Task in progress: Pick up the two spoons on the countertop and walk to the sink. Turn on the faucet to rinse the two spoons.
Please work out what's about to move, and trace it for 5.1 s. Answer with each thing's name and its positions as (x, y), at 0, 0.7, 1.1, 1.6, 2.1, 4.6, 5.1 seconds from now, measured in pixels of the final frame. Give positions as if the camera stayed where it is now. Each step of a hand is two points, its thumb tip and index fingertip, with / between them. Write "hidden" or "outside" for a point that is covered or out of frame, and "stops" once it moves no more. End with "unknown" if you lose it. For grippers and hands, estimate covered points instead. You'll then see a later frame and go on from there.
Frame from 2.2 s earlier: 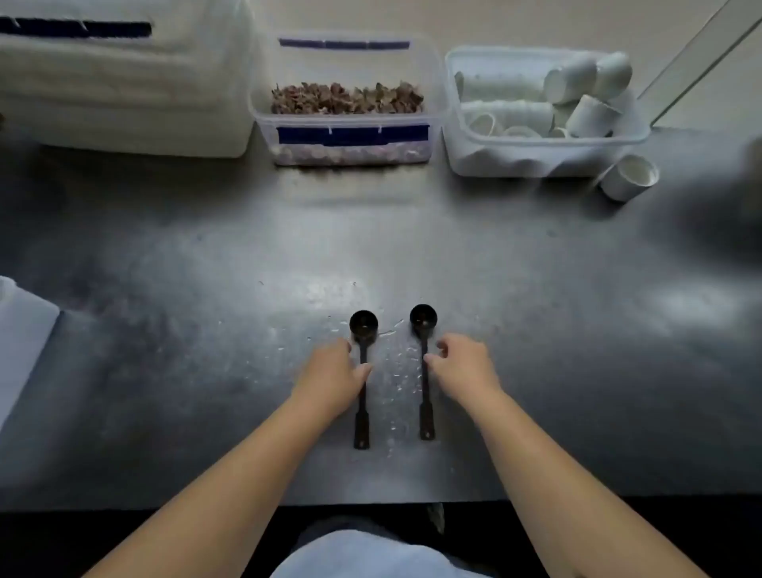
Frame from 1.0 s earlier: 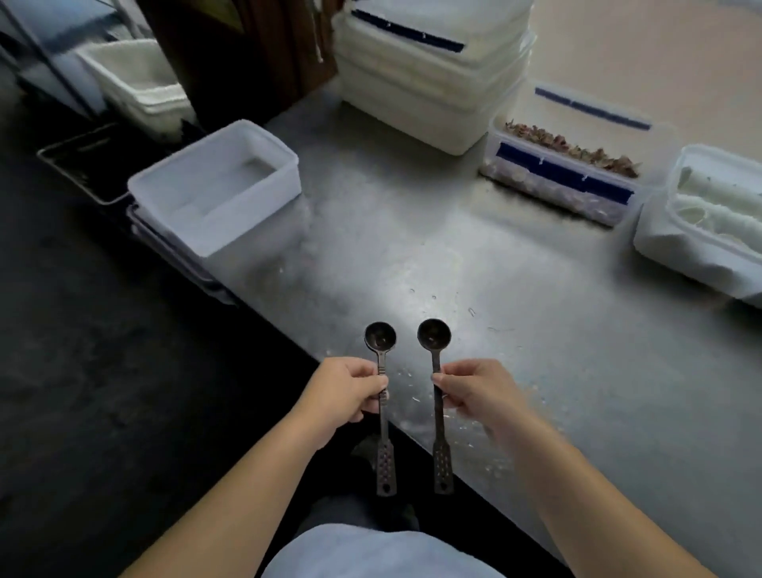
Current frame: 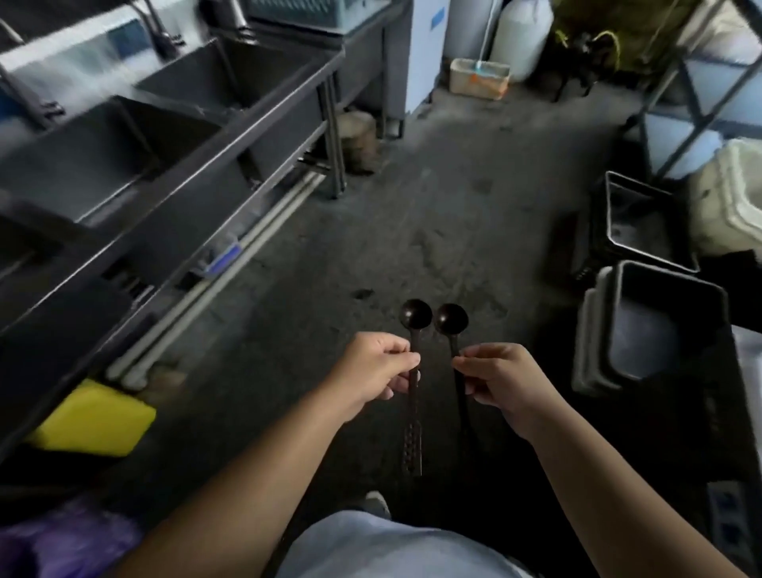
dark long-handled measuring spoon: (413, 387) (271, 192) (199, 141) (106, 122) (133, 191) (130, 183) (130, 183)
dark long-handled measuring spoon: (460, 387) (295, 174) (214, 121) (116, 96) (152, 167) (137, 160) (146, 170)
metal faucet lever handle: (176, 38) (176, 38) (176, 38) (176, 38) (176, 38) (57, 111) (51, 97)
left hand: (417, 357)/(416, 365) (268, 187)/(269, 187) (194, 143)/(195, 144) (109, 129)/(111, 130) (136, 203)/(135, 200) (43, 101)/(28, 101) (142, 180)/(145, 180)
right hand: (451, 364)/(450, 367) (292, 182)/(287, 180) (213, 137)/(212, 139) (129, 116)/(125, 115) (163, 180)/(163, 182) (62, 113)/(64, 119) (145, 177)/(147, 180)

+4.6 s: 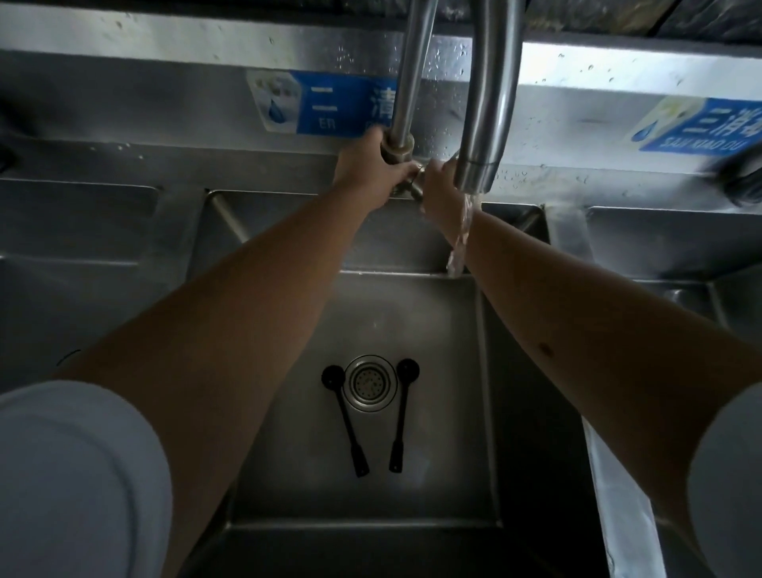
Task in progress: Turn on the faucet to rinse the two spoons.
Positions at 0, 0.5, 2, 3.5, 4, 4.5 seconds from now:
dark long-handled measuring spoon: (402, 414) (399, 422) (436, 465) (440, 479) (429, 362) (439, 347)
left hand: (415, 166)/(398, 142) (398, 365)/(403, 364) (412, 399)/(424, 393) (419, 394)/(434, 401) (416, 332)/(436, 329) (424, 297)/(446, 300)
right hand: (430, 177)/(425, 183) (408, 360)/(404, 366) (421, 433)/(409, 442) (430, 454)/(412, 461) (418, 340)/(398, 341) (424, 315)/(403, 321)

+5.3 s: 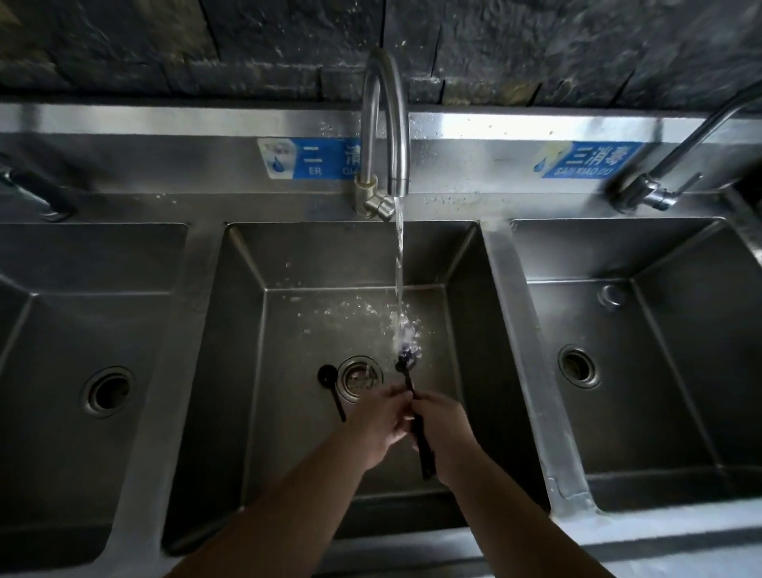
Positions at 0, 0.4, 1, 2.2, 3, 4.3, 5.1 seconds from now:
dark long-handled measuring spoon: (341, 411) (341, 411) (341, 411) (341, 411) (341, 411) (400, 430) (397, 398)
dark long-handled measuring spoon: (416, 415) (436, 407) (565, 382) (585, 428) (582, 419) stops
left hand: (411, 400)/(422, 396) (433, 397)/(446, 391) (585, 360)/(580, 358) (596, 396)/(575, 387) (390, 360)/(386, 353) (386, 382)/(397, 375) (395, 359)/(411, 372)
right hand: (412, 406)/(396, 403) (428, 406)/(421, 400) (580, 384)/(579, 377) (600, 402)/(596, 410) (395, 350)/(389, 342) (393, 412)/(386, 414) (392, 382)/(383, 380)

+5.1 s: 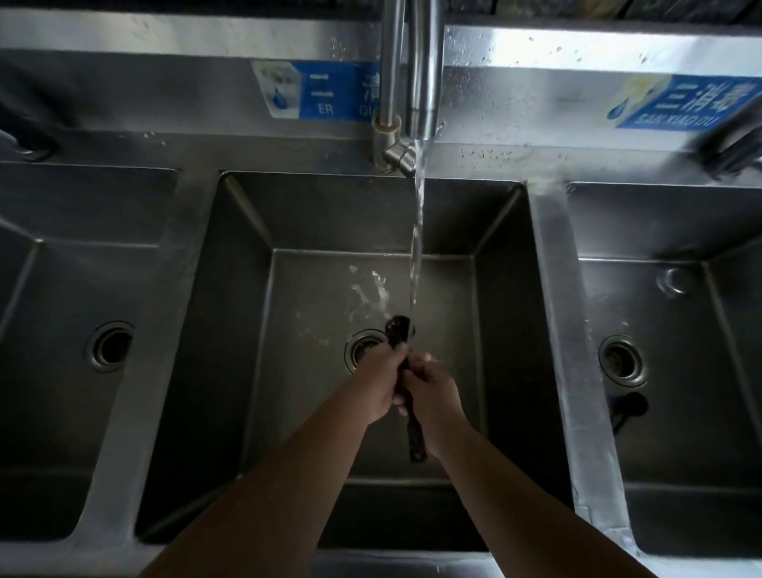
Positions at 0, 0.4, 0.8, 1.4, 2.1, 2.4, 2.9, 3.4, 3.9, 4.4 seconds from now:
dark long-handled measuring spoon: (407, 390) (406, 315) (405, 276) (412, 423) (409, 345) (409, 289) (424, 417) (488, 440) (654, 391) (621, 405)
left hand: (408, 344)/(425, 360) (404, 290)/(423, 288) (412, 249)/(422, 249) (406, 373)/(415, 362) (405, 319)/(419, 321) (407, 277)/(425, 266) (414, 391)/(426, 400) (485, 415)/(495, 408) (650, 372)/(654, 362) (622, 397)/(618, 394)
right hand: (403, 371)/(392, 368) (401, 298)/(389, 295) (400, 263)/(389, 272) (409, 408)/(392, 409) (404, 335)/(394, 329) (407, 290)/(395, 285) (420, 405)/(408, 408) (479, 435)/(478, 421) (662, 399)/(656, 387) (622, 411)/(631, 415)

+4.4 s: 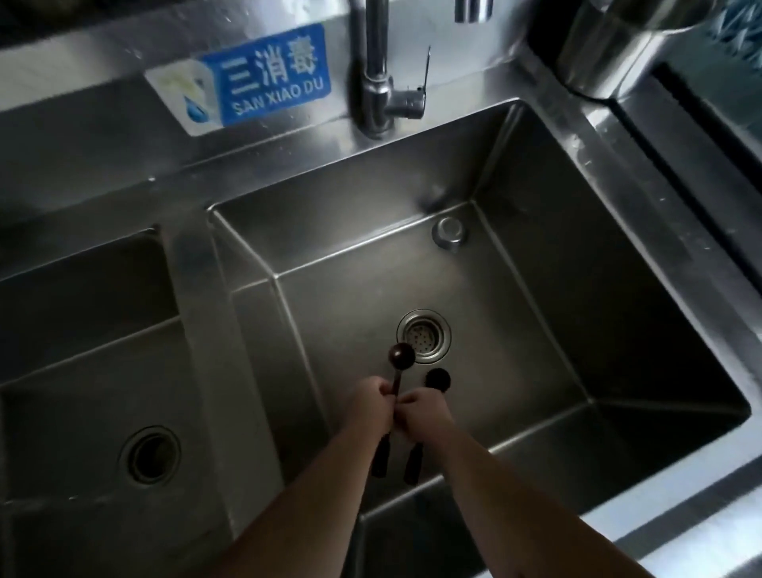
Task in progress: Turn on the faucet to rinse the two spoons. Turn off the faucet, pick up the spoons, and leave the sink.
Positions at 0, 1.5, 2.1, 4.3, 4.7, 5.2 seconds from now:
left hand: (393, 399)/(394, 393) (152, 455)/(141, 418) outside outside outside outside
right hand: (396, 414)/(395, 421) (156, 472)/(189, 402) outside outside outside outside

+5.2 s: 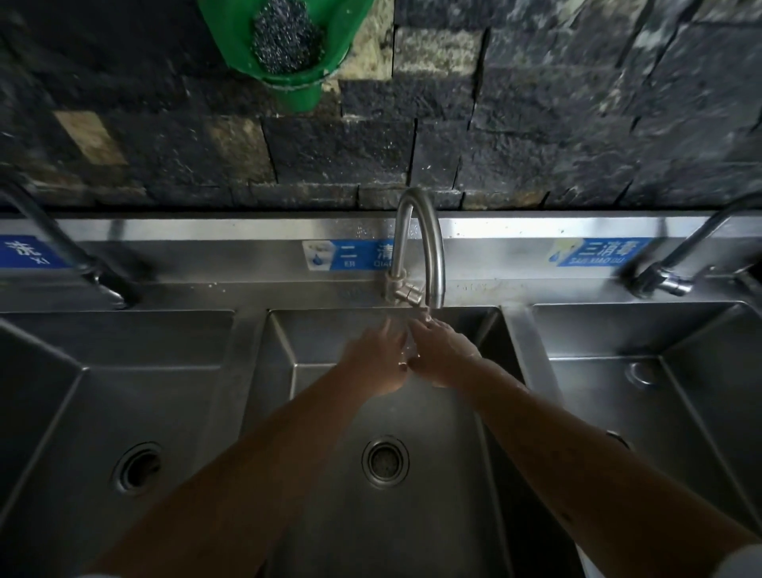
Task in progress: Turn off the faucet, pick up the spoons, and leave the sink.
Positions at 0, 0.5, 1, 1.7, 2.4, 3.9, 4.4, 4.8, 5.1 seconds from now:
dark long-handled measuring spoon: (602, 496) (602, 496) (602, 496) (602, 496) (612, 499) (693, 500) (651, 543) outside outside
dark long-handled measuring spoon: (631, 523) (631, 523) (631, 523) (631, 523) (639, 523) (736, 523) (702, 564) outside outside
left hand: (406, 364)/(405, 329) (428, 489)/(410, 421) (502, 504)/(475, 435) (692, 518)/(669, 480) (622, 485)/(611, 481) (711, 459)/(705, 460) (658, 477)/(659, 490) outside outside
right hand: (407, 359)/(404, 322) (423, 501)/(435, 417) (495, 534)/(506, 457) (705, 526)/(695, 520) (646, 505)/(644, 502) (724, 453)/(716, 472) (682, 491)/(679, 506) outside outside

